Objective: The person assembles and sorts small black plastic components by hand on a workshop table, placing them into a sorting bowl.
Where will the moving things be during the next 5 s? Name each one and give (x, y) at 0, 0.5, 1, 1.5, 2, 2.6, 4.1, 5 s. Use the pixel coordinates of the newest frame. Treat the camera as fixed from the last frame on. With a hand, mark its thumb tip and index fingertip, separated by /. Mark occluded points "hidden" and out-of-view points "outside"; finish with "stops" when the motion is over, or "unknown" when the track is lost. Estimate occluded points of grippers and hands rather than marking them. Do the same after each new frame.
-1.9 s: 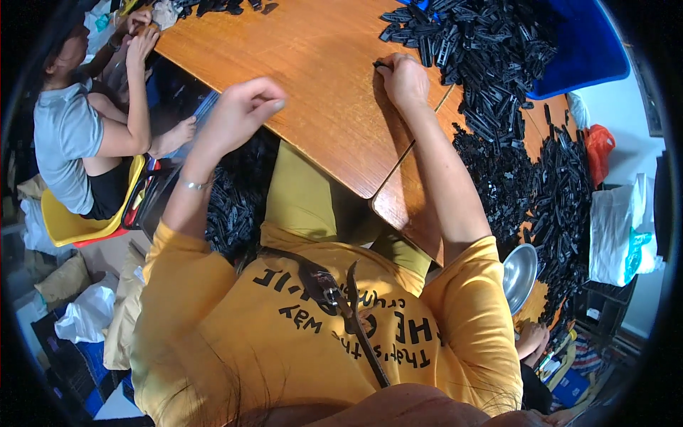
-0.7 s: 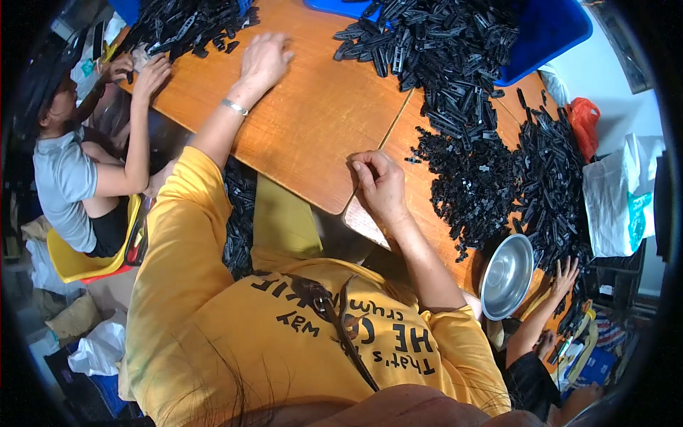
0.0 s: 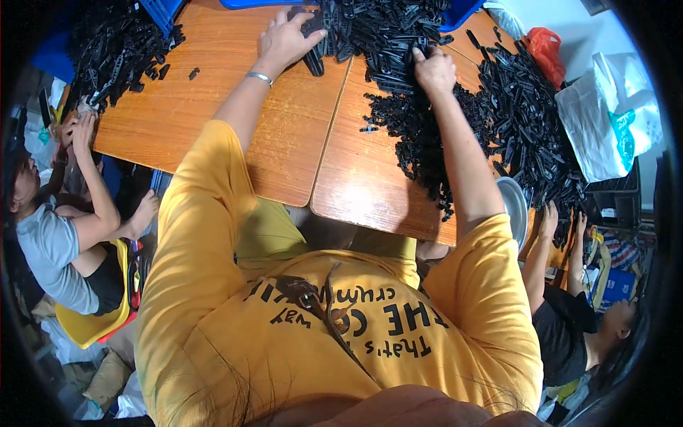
heap of long black plastic parts: (374, 30) (331, 49) (337, 57) (346, 65) stops
handful of black plastic pieces: hidden hidden hidden hidden hidden hidden (473, 94) (472, 109)
left hand: (323, 35)/(310, 14) (305, 43)/(289, 28) (307, 44)/(294, 37) stops
right hand: (414, 50)/(431, 48) (342, 49)/(359, 37) (361, 56)/(373, 46) (432, 93)/(431, 77) (422, 84)/(423, 75) (413, 87)/(423, 80) (468, 99)/(475, 90) (475, 100)/(469, 97)

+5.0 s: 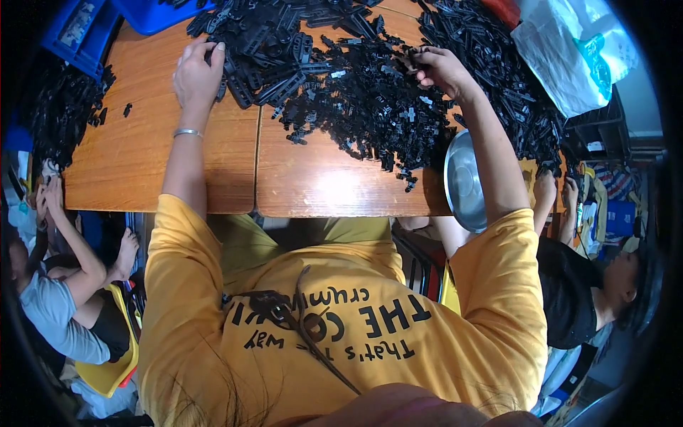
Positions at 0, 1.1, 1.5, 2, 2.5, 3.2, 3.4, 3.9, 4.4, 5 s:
handful of black plastic pieces: (416, 64) (430, 55) (417, 59) (417, 61) (480, 153) (457, 180) stops
handful of black plastic pieces: hidden hidden hidden hidden hidden hidden hidden hidden (386, 67) (397, 44)
right hand: (417, 54)/(411, 52) (422, 47)/(415, 47) (402, 57)/(405, 58) (408, 55)/(406, 54) (463, 160)/(460, 147) (397, 76)/(394, 66) (394, 75)/(394, 70) (384, 64)/(392, 70) (377, 82)/(379, 72) (382, 36)/(384, 38)

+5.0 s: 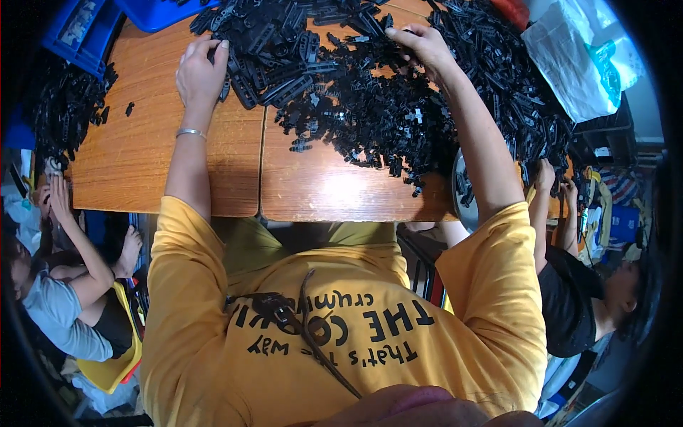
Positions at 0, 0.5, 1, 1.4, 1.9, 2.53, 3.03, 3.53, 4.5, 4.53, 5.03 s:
heap of small black clips: (368, 112) (368, 112) (368, 112) (368, 112) (368, 112) (364, 110) (358, 111) (350, 112) (347, 120) stops
handful of black plastic pieces: (406, 45) (404, 39) (430, 53) (393, 51) (476, 169) (473, 187) stops
right hand: (390, 36)/(393, 38) (387, 34)/(391, 33) (425, 29)/(420, 38) (389, 57)/(392, 46) (482, 123)/(477, 121) (417, 122)/(403, 84) (405, 104)/(398, 76) (396, 72)/(388, 53) (386, 72)/(385, 63) (390, 63)/(390, 55) (362, 48)/(363, 39)

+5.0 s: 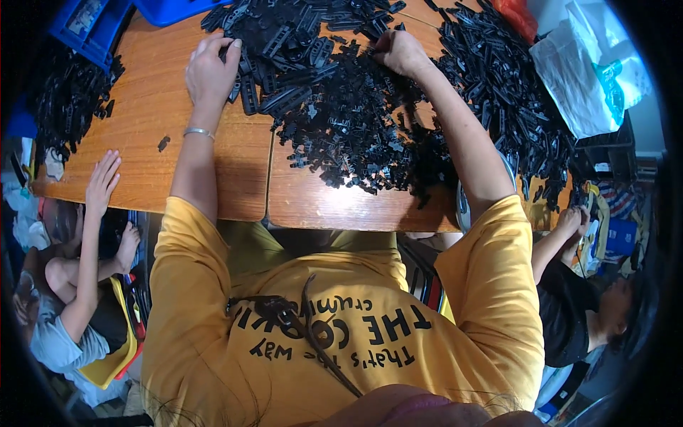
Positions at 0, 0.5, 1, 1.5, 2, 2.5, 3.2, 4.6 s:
steel bowl: (482, 194) (482, 194) (482, 194) (482, 194) (482, 194) (482, 194) (500, 205) (490, 195)
left hand: (236, 43)/(228, 43) (236, 42)/(227, 42) (237, 42)/(227, 41) (236, 43)/(226, 41) (235, 41)/(226, 39) (234, 40)/(227, 37) (234, 43)/(227, 41) (238, 58)/(226, 37)
right hand: (375, 56)/(376, 47) (373, 70)/(382, 53) (372, 76)/(385, 63) (383, 94)/(387, 80) (481, 174)/(487, 164) (503, 238)/(518, 233) (491, 232)/(487, 229) (410, 218)/(426, 199)

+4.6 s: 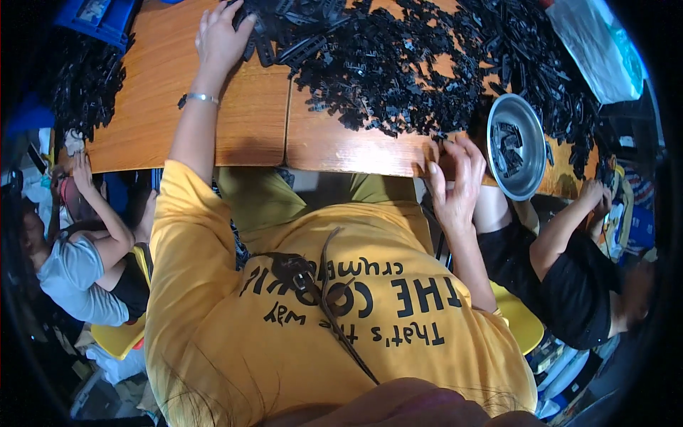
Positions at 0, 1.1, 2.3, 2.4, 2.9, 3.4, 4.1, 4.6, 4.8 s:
oblong black plastic housing: hidden hidden hidden (299, 63) (303, 81) (306, 80) (318, 93) (315, 88) (314, 88)
small black clip: hidden hidden (347, 94) (350, 97) (347, 97) (317, 82) (321, 88) (323, 86) hidden
left hand: (252, 19)/(238, 2) (325, 86)/(322, 51) (295, 61)/(289, 53) (292, 69)/(286, 64) (299, 90)/(288, 80) (313, 89)/(310, 71) (307, 89)/(317, 75) (311, 94)/(319, 68) (311, 92)/(315, 69)
right hand: (434, 165)/(449, 145) (407, 87)/(415, 61) (358, 96)/(350, 87) (362, 102)/(355, 92) (349, 107)/(358, 97) (326, 90)/(330, 86) (329, 88)/(334, 85) (329, 91)/(336, 89) (327, 94)/(334, 92)

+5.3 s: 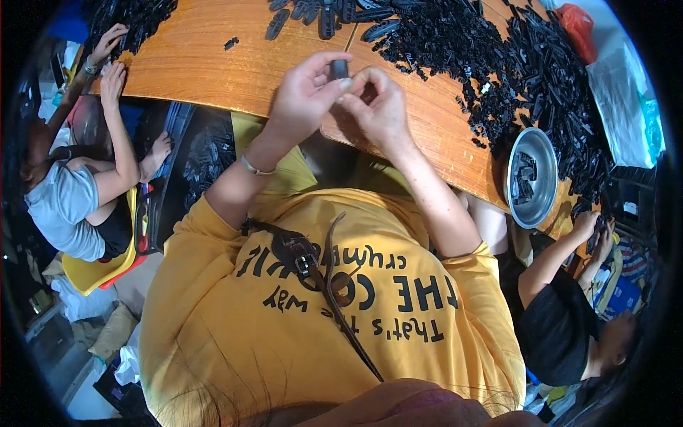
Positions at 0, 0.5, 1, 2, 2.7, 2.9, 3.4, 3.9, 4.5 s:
oblong black plastic housing: (277, 23) (277, 23) (275, 21) (329, 38) (250, 97) (253, 96) (356, 64) (355, 55) (364, 54)
small black clip: hidden hidden (366, 81) (343, 37) (235, 58) (215, 61) stops
small black clip: hidden hidden hidden hidden hidden hidden hidden (394, 68) (376, 54)
left hand: (344, 83)/(351, 60) (199, 148)/(197, 135) (275, 29)/(264, 20) (333, 47)/(333, 26) (250, 100)/(253, 87) (253, 98)/(256, 85) (333, 65)/(339, 61) (339, 57)/(352, 48) (354, 56)/(369, 43)
right hand: (334, 96)/(352, 93) (406, 72)/(409, 66) (367, 88)/(383, 84) (352, 46)/(361, 43) (258, 49)/(259, 41) (284, 48)/(286, 39) (397, 66)/(392, 56) (398, 72)/(402, 61) (375, 58)/(378, 44)

